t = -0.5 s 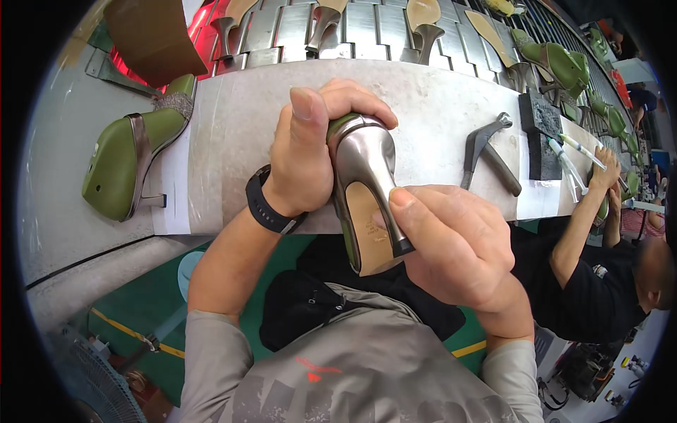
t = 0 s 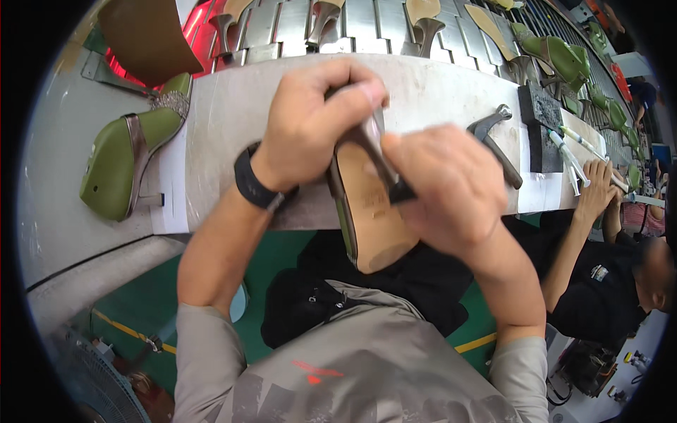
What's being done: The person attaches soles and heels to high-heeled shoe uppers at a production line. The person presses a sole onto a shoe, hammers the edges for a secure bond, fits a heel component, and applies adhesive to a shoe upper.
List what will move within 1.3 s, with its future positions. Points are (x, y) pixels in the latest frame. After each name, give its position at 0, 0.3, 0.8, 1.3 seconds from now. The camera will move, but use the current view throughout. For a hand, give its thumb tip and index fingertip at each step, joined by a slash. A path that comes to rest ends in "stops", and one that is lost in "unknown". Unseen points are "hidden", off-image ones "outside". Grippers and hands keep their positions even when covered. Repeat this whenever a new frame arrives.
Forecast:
green high-heeled shoe with tan sole and metallic heel: (368, 180) (382, 171) stops
left hand: (369, 80)/(379, 97) (384, 60)/(400, 79) (393, 55)/(413, 82) (404, 44)/(418, 83)
right hand: (403, 156)/(396, 138) (403, 125)/(411, 107) (374, 140)/(403, 159) (390, 149)/(412, 160)

